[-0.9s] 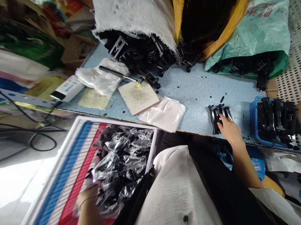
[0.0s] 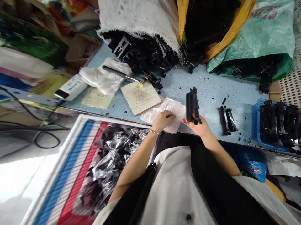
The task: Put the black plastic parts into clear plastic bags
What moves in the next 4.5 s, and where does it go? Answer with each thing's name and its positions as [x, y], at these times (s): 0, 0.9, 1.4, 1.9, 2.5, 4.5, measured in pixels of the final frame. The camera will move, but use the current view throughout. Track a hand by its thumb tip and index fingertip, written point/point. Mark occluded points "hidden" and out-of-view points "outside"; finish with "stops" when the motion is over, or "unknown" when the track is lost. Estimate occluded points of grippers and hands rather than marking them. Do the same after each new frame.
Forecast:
bunch of black plastic parts: [193, 106] [178, 121] [137, 133] hidden hidden hidden
clear plastic bag: [171, 114] [174, 115] [144, 135] hidden hidden hidden
clear plastic bag: hidden hidden [184, 126] [189, 124] [196, 116] [218, 118]
left hand: [175, 117]/[174, 118] [177, 134]/[188, 123] [134, 138]/[131, 131] [111, 154]/[109, 156] [189, 122]/[187, 119] [208, 136]/[206, 137]
right hand: [193, 114]/[191, 116] [179, 126]/[177, 124] [183, 128]/[181, 120] [185, 120]/[184, 121] [192, 110]/[193, 112] [219, 122]/[216, 121]

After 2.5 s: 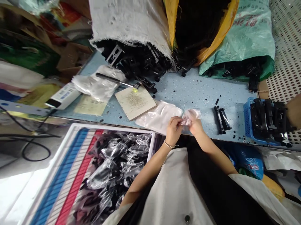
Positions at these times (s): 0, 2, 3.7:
clear plastic bag: [190, 117] [212, 117] hidden
left hand: [184, 124]/[182, 121] [204, 136]/[201, 136] unknown
right hand: [186, 111]/[187, 113] [213, 122]/[210, 120] [184, 125]/[184, 125]

